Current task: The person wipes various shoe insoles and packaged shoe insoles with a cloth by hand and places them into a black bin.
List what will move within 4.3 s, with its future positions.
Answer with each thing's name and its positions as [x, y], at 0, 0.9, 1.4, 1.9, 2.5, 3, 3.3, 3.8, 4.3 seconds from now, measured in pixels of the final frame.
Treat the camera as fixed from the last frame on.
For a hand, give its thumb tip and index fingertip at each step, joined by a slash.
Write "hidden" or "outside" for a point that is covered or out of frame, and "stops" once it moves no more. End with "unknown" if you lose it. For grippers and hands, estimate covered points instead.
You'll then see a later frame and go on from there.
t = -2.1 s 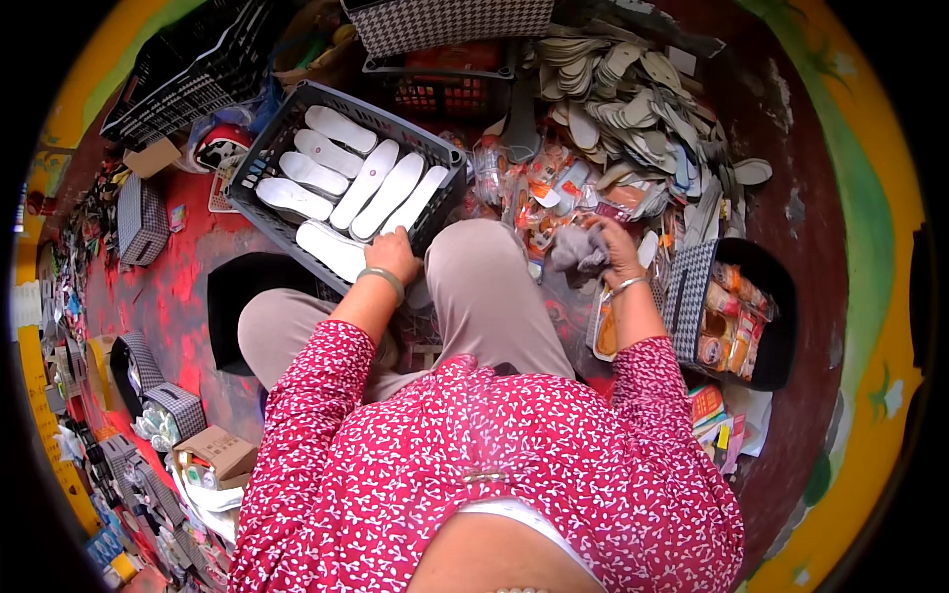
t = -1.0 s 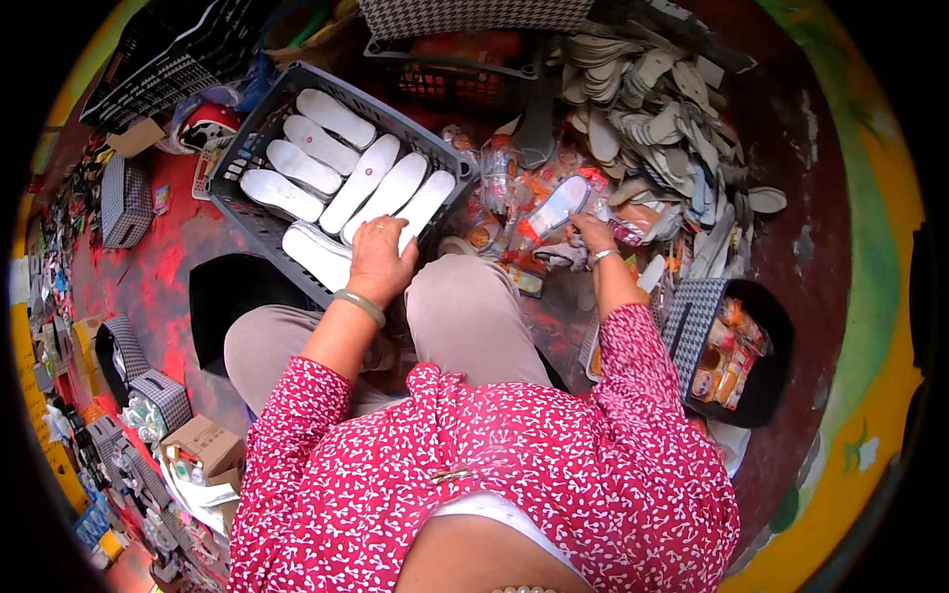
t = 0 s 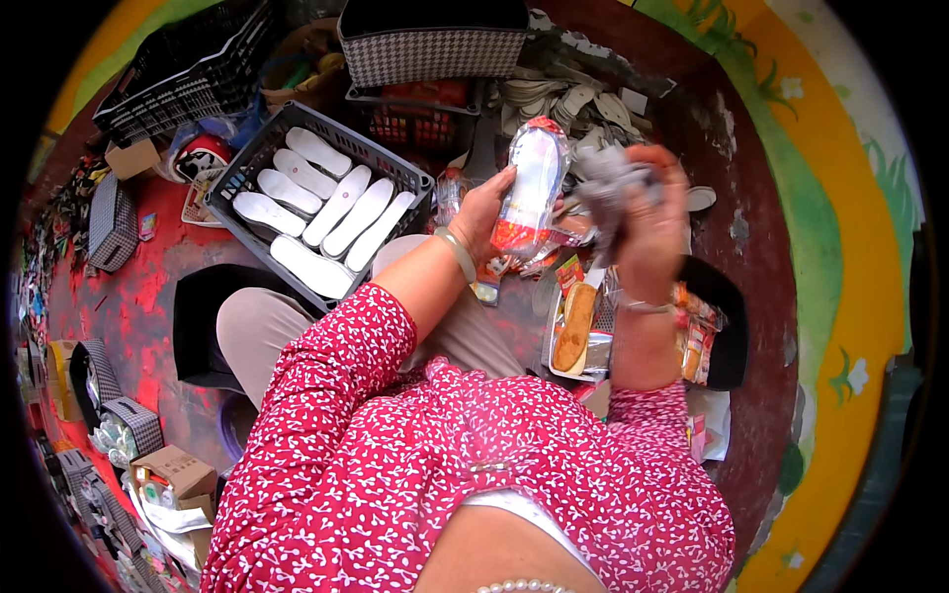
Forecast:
grey wiping cloth: [611, 190] [510, 160] [525, 147] [474, 224] [552, 201] [505, 227] [480, 202] [505, 136] [519, 144]
packaged white insoles with blue trim: [531, 187] [509, 207] [508, 208] [480, 172] [501, 180] [483, 196] [491, 203] [489, 210] [494, 211]
left hand: [514, 167]/[549, 174] [501, 175]/[526, 178] [505, 177]/[529, 177] [456, 158]/[491, 163] [499, 186]/[506, 175] [471, 161]/[505, 171] [467, 160]/[511, 174] [485, 167]/[510, 187] [493, 175]/[519, 196]
right hand: [631, 182]/[645, 149] [510, 174]/[518, 142] [529, 161]/[535, 128] [478, 254]/[458, 221] [560, 186]/[564, 175] [494, 236]/[514, 190] [483, 209]/[490, 169] [524, 148]/[521, 119] [527, 167]/[528, 135]

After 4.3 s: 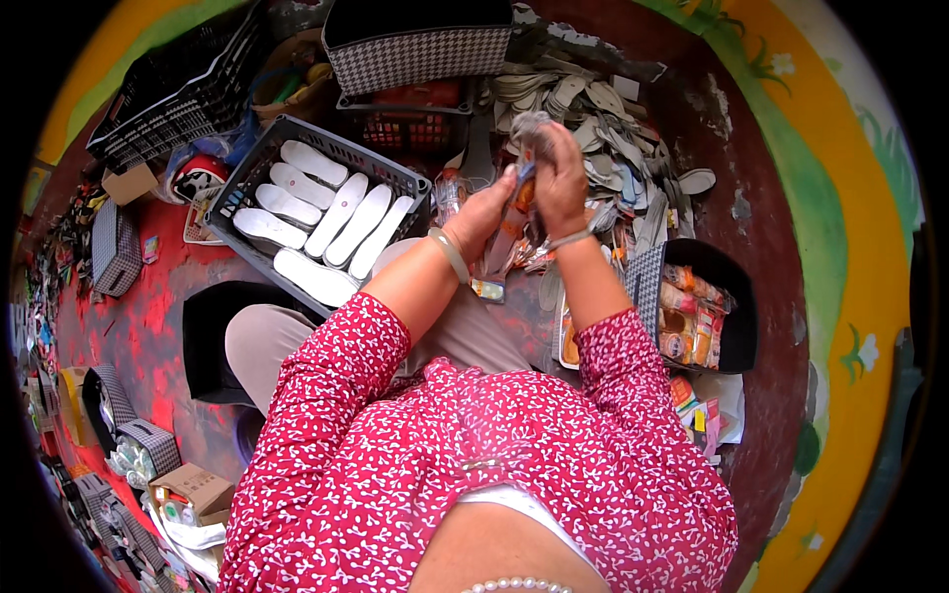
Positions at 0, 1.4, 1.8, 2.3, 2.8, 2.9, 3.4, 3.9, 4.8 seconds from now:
grey wiping cloth: [532, 135] [570, 221] [580, 216] [606, 202] [601, 198] [612, 193] [570, 204] [604, 170] [480, 214]
packaged white insoles with blue trim: [516, 205] [531, 235] [528, 244] [530, 228] [531, 241] [530, 241] [526, 260] [529, 242] [465, 180]
left hand: [511, 167]/[539, 187] [547, 223]/[550, 215] [541, 211]/[548, 214] [531, 202]/[541, 198] [540, 216]/[542, 217] [535, 216]/[538, 220] [542, 233]/[546, 236] [536, 221]/[538, 224] [454, 172]/[470, 167]
right hand: [543, 157]/[541, 124] [576, 193]/[581, 179] [582, 180]/[587, 170] [630, 206]/[608, 187] [579, 195]/[587, 181] [600, 190]/[612, 178] [589, 223]/[574, 216] [594, 163]/[593, 156] [476, 257]/[470, 221]

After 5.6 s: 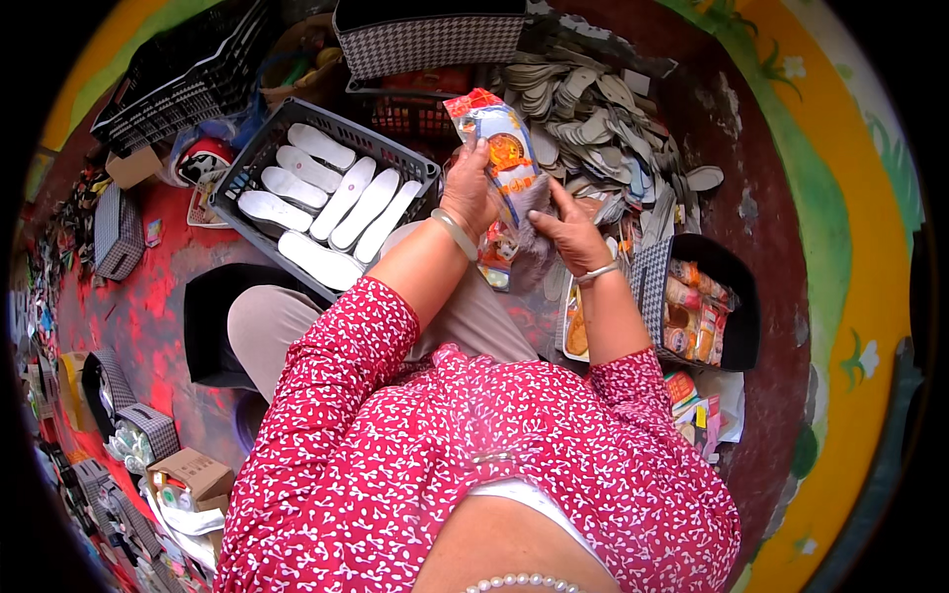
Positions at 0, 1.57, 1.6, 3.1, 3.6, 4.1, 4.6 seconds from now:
grey wiping cloth: [532, 237] [539, 254] [540, 254] [561, 201] [546, 230] [567, 297] [589, 252]
packaged white insoles with blue trim: [501, 156] [492, 167] [491, 166] [536, 177] [505, 181] stops
left hand: [483, 139]/[494, 122] [485, 157]/[484, 141] [484, 157]/[482, 141] [532, 170]/[538, 155] [504, 154]/[510, 148] [497, 155]/[501, 149] [499, 150]/[503, 141]
right hand: [532, 210]/[533, 181] [555, 263]/[554, 251] [557, 265]/[556, 253] [545, 194]/[548, 181] [531, 228]/[525, 215] [556, 281]/[549, 270] [612, 220]/[575, 217]

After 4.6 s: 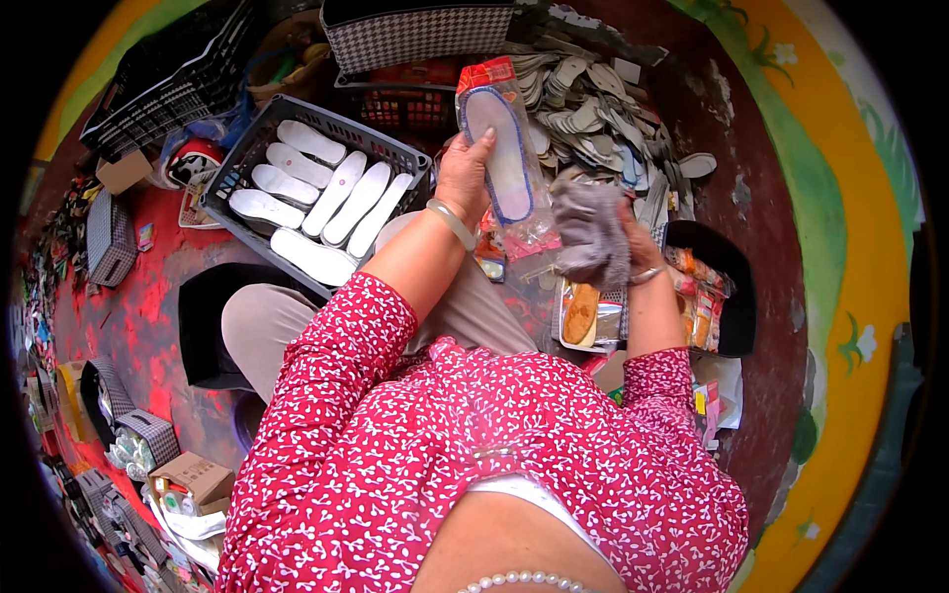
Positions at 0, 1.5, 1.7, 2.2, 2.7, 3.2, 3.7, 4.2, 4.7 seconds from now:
grey wiping cloth: [590, 233] [535, 166] [524, 147] [529, 154] [496, 163] [527, 180] [527, 183] [522, 195] [514, 206]
packaged white insoles with blue trim: [501, 159] [526, 231] [515, 232] [211, 221] [291, 329] [281, 336] [298, 323] stops
black fabric bin with houndstooth sides: [222, 313] [222, 313] [222, 313] [222, 313] [222, 313] [222, 313] [222, 313] [296, 360] [314, 346]
left hand: [494, 130]/[497, 121] [541, 184]/[549, 167] [536, 199]/[547, 168] [169, 217]/[169, 193] [283, 353]/[280, 348] [284, 352]/[282, 351] [287, 339]/[281, 337] [292, 374]/[269, 388] [327, 388]/[323, 387]
right hand: [613, 199]/[575, 197] [529, 201]/[513, 167] [531, 151]/[524, 127] [550, 104]/[529, 110] [506, 116]/[488, 125] [531, 125]/[515, 139] [521, 144]/[513, 158] [519, 156]/[509, 172] [509, 156]/[500, 166]

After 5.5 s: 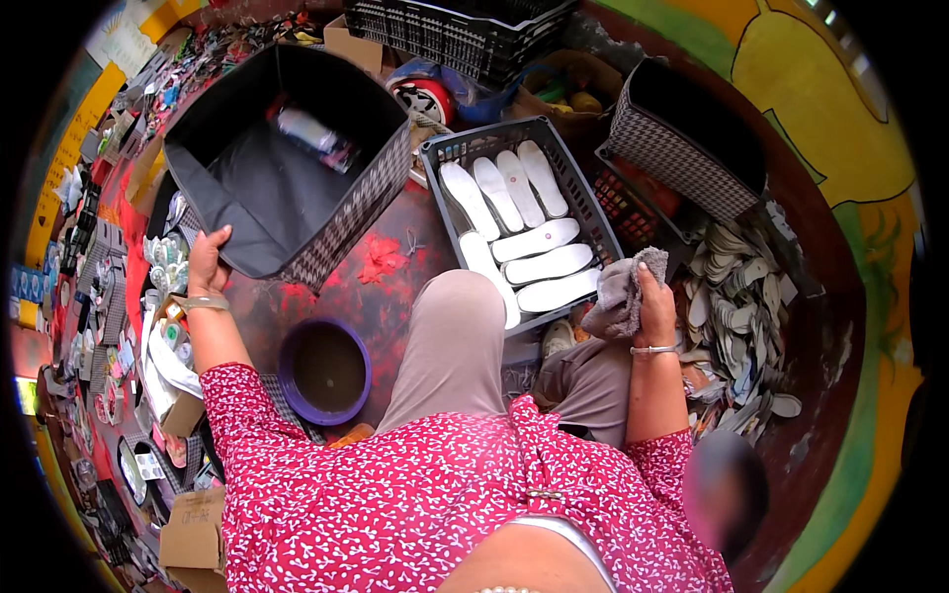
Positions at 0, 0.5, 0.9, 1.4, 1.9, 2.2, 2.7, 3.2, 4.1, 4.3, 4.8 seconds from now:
grey wiping cloth: [623, 294] [652, 293] [648, 296] [641, 294] [728, 344] [688, 401] [601, 359] [622, 357] [691, 349] [691, 323] [615, 236]
packaged white insoles with blue trim: [313, 135] [567, 96] [536, 139] [498, 155] [500, 158] [502, 154] [493, 157] stops
black fabric bin with houndstooth sides: [289, 166] [523, 121] [524, 157] [533, 171] stops
packaged polka-dot insoles: hidden hidden hidden hidden hidden hidden [582, 367] [573, 364] [681, 301] [673, 267] [616, 224]
left hand: [227, 227]/[228, 213] [407, 122]/[416, 110] [479, 188]/[483, 175] [619, 253]/[618, 246] [524, 210]/[519, 206] [547, 223]/[534, 221] [533, 246]/[541, 235] [541, 256]/[553, 248] [669, 299]/[679, 281] [658, 246]/[680, 240] [583, 219]/[619, 225]
right hand: [642, 264]/[628, 266] [689, 279]/[673, 268] [685, 280]/[671, 268] [681, 275]/[665, 261] [767, 355]/[754, 330] [699, 401]/[707, 380] [591, 353]/[594, 354] [597, 343]/[602, 354] [679, 328]/[666, 315] [708, 304]/[695, 298] [577, 281]/[576, 241]

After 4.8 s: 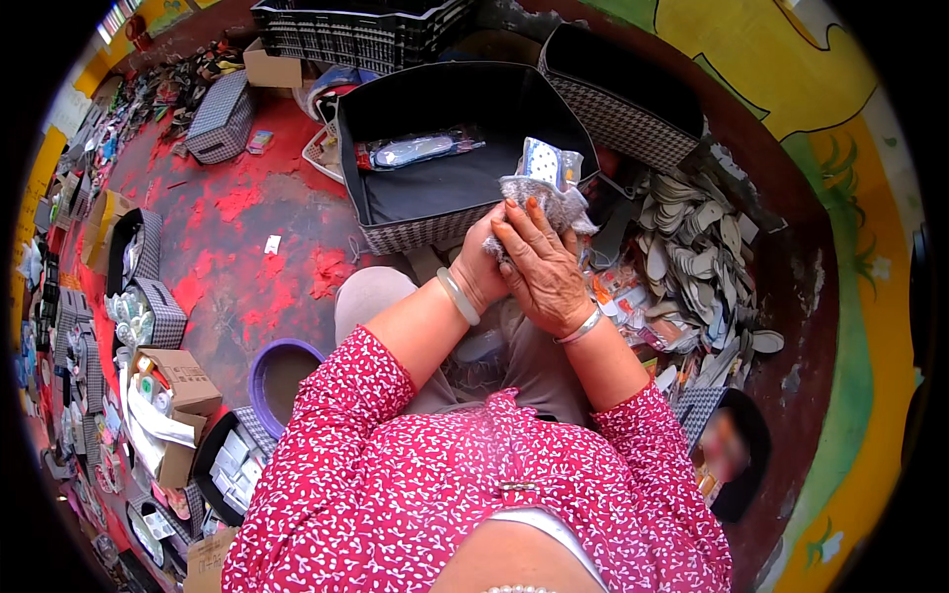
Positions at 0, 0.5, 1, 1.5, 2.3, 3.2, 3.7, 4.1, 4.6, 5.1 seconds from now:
grey wiping cloth: [543, 206] [590, 151] [508, 192] [553, 266] [514, 225] [504, 225] [595, 168] [557, 214] [571, 232] [551, 225]
packaged polka-dot insoles: [544, 193] [558, 228] [513, 185] [508, 207] [522, 203] [510, 200] [524, 228] [518, 266] stops
left hand: [508, 194]/[549, 193] [537, 201]/[581, 216] [482, 184]/[521, 179] [509, 181]/[515, 173] [498, 185]/[552, 188] [490, 182]/[534, 182] [540, 216]/[549, 193] [546, 245]/[565, 221] [555, 248]/[566, 239] [535, 254]/[543, 242]
right hand: [511, 262]/[500, 220] [612, 138]/[610, 130] [492, 228]/[490, 189] [552, 244]/[557, 209] [509, 262]/[506, 218] [504, 254]/[499, 212] [622, 161]/[599, 137] [543, 215]/[553, 195] [584, 169]/[582, 177] [535, 220]/[547, 211]

